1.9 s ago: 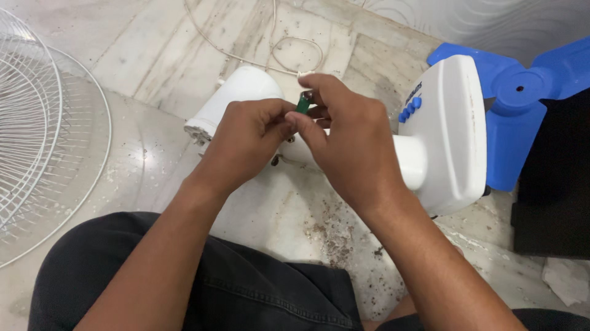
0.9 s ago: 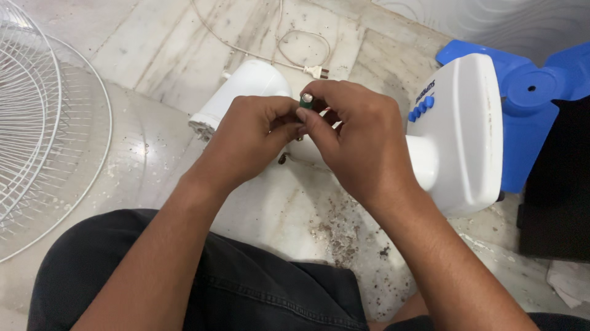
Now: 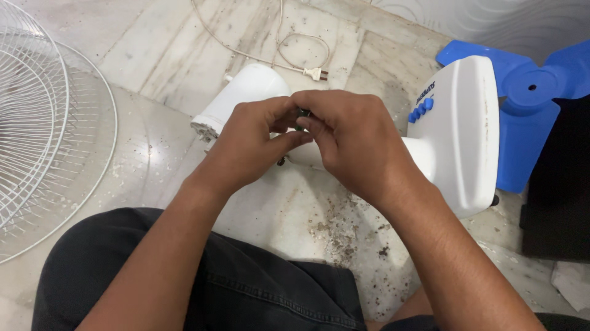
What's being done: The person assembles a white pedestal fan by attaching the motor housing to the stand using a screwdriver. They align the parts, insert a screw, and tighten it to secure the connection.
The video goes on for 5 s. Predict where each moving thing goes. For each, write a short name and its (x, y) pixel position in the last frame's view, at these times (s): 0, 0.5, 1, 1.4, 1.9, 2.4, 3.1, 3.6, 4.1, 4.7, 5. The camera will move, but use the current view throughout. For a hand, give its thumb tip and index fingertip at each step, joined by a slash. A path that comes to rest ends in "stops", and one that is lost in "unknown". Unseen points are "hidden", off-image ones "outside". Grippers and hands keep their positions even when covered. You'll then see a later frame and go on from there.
white fan body with motor and stand: (336, 154) (331, 154) (338, 153) (333, 153) (333, 152) (332, 154) (324, 149) (324, 149) (324, 148) (323, 150) (327, 136)
green screwdriver: (303, 116) (306, 110) (308, 114) (319, 110) (316, 110) (313, 111) (310, 114) (306, 115) (319, 109) (342, 113) (350, 106)
left hand: (309, 134)/(309, 119) (306, 130)/(307, 120) (315, 132)/(314, 116) (313, 127)/(316, 116) (306, 133)/(313, 123) (305, 130)/(305, 126) (308, 130)/(289, 115) (304, 157)/(305, 154) (290, 139)/(290, 137) (286, 137)/(281, 129) (285, 122)/(276, 105)
right hand: (302, 119)/(288, 105) (300, 115)/(307, 95) (314, 118)/(305, 100) (309, 108)/(310, 90) (308, 112)/(308, 96) (309, 116)/(307, 101) (305, 110)/(309, 95) (305, 108)/(311, 90) (333, 89)/(332, 83) (380, 90)/(368, 96) (392, 84)/(377, 90)

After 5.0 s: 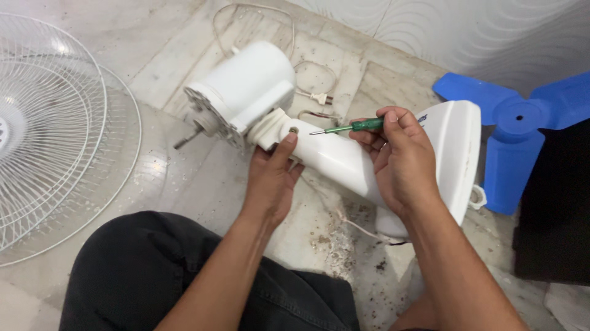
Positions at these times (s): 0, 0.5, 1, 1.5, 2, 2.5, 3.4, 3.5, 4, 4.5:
white fan body with motor and stand: (327, 153) (358, 134) (425, 155) (461, 189) (457, 185) (470, 193) (497, 210) (497, 210) (507, 209) (498, 208)
green screwdriver: (353, 127) (372, 109) (426, 176) (417, 190) (407, 180) (413, 180) (433, 185) (438, 185) (479, 160) (476, 154)
left hand: (293, 138)/(286, 123) (318, 116)/(314, 95) (394, 127)/(382, 79) (407, 156)/(384, 122) (412, 157)/(395, 117) (421, 176)/(403, 121) (439, 175)/(434, 129) (442, 175)/(433, 135) (448, 178)/(440, 126) (440, 178)/(430, 124)
right hand: (392, 110)/(378, 114) (415, 103)/(399, 104) (452, 143)/(438, 131) (426, 157)/(419, 128) (419, 152)/(415, 132) (422, 155)/(418, 136) (438, 163)/(434, 161) (443, 161)/(439, 144) (501, 135)/(507, 100) (499, 136)/(517, 89)

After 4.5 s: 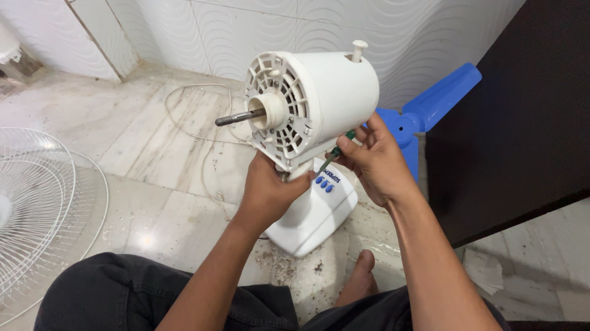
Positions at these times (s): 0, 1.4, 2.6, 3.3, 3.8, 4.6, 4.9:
white fan body with motor and stand: (301, 168) (260, 149) (273, 155) (269, 150) stops
green screwdriver: (334, 154) (312, 148) (320, 155) (317, 153) (317, 153) (317, 150) (315, 159)
left hand: (311, 174)/(297, 141) (269, 130)/(263, 115) (282, 144)/(279, 128) (247, 119)/(263, 106) (242, 123)/(256, 106) stops
right hand: (338, 138)/(341, 108) (316, 138)/(319, 141) (325, 145)/(326, 152) (324, 144)/(325, 150) (314, 154)/(317, 146) (315, 144)/(318, 134) (314, 149)/(318, 170)

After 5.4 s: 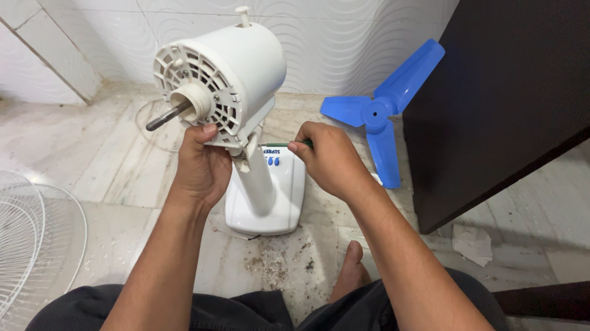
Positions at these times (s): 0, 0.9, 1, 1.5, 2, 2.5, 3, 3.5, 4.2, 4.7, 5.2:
white fan body with motor and stand: (249, 149) (251, 148) (252, 148) (249, 150) (252, 146) (289, 148) (296, 164) (291, 173) (285, 182) (280, 186) (280, 185)
green screwdriver: (293, 144) (292, 149) (290, 148) (289, 145) (338, 91) hidden hidden hidden hidden hidden hidden
left hand: (212, 127)/(226, 106) (215, 128)/(231, 109) (214, 128)/(233, 109) (219, 128)/(237, 113) (203, 94)/(246, 92) (283, 93)/(259, 101) (321, 113)/(288, 94) (285, 171)/(283, 116) (266, 180)/(268, 156) (284, 187)/(258, 151) (278, 176)/(257, 172)
right hand: (288, 144)/(300, 148) (289, 145)/(295, 157) (288, 146)/(297, 155) (283, 144)/(292, 146) (324, 96)/(311, 100) (340, 84)/(313, 82) (362, 117)/(325, 113) (348, 124)/(313, 123) (328, 124)/(297, 123) (319, 131)/(290, 129) (321, 130)/(297, 131)

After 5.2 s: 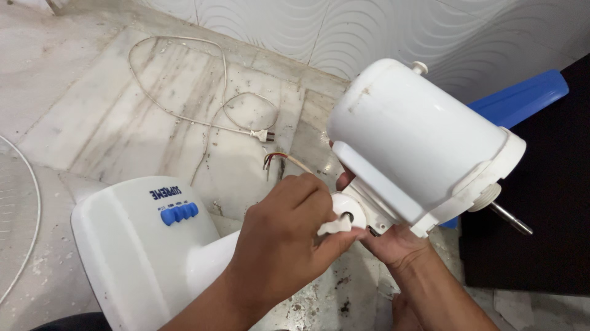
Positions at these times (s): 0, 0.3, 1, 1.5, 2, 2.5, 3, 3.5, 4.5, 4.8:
white fan body with motor and stand: (327, 221) (324, 223) (318, 221) (315, 215) (313, 205) (342, 184) (272, 168) (222, 166) (261, 198) (271, 204)
green screwdriver: hidden hidden hidden hidden hidden hidden (386, 124) (335, 216) (293, 206) (296, 211)
left hand: (358, 236)/(326, 222) (342, 219)/(312, 216) (339, 245)/(339, 217) (353, 274)/(333, 204) (358, 279)/(337, 201) (359, 221)/(342, 115) (289, 151)/(270, 102) (208, 122)/(217, 103) (228, 167)/(247, 156) (245, 169)/(268, 164)
right hand: (408, 165)/(365, 152) (397, 166)/(357, 158) (405, 164)/(359, 152) (416, 161)/(362, 148) (421, 161)/(368, 146) (466, 137)/(406, 110) (396, 150)/(336, 161) (321, 227)/(320, 198) (290, 215)/(290, 200) (294, 218)/(294, 206)

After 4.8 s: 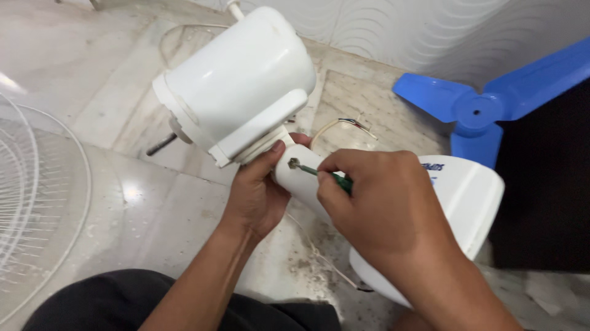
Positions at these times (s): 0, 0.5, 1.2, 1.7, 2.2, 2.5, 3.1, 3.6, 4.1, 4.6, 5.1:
white fan body with motor and stand: (302, 173) (297, 168) (293, 175) stops
green screwdriver: (325, 176) (319, 174) (315, 177) (317, 179) (314, 177) (311, 183) (324, 176) (318, 174) (321, 170) stops
left hand: (280, 142)/(300, 137) (276, 142)/(291, 133) (272, 146)/(279, 130) (272, 146)/(278, 129) (271, 147)/(276, 125) (268, 146)/(280, 128) (265, 144)/(279, 132) (267, 143)/(284, 138) (271, 144)/(288, 137) (273, 145)/(285, 132) (270, 146)/(281, 126)
right hand: (324, 180)/(324, 172) (315, 183)/(315, 177) (315, 163)/(327, 182) (306, 188)/(311, 180) (316, 171)/(326, 181) (301, 197)/(307, 183) (311, 171)/(328, 156) (311, 182)/(314, 166) (306, 170)/(316, 141) (336, 162)/(349, 135) (334, 168)/(343, 146)

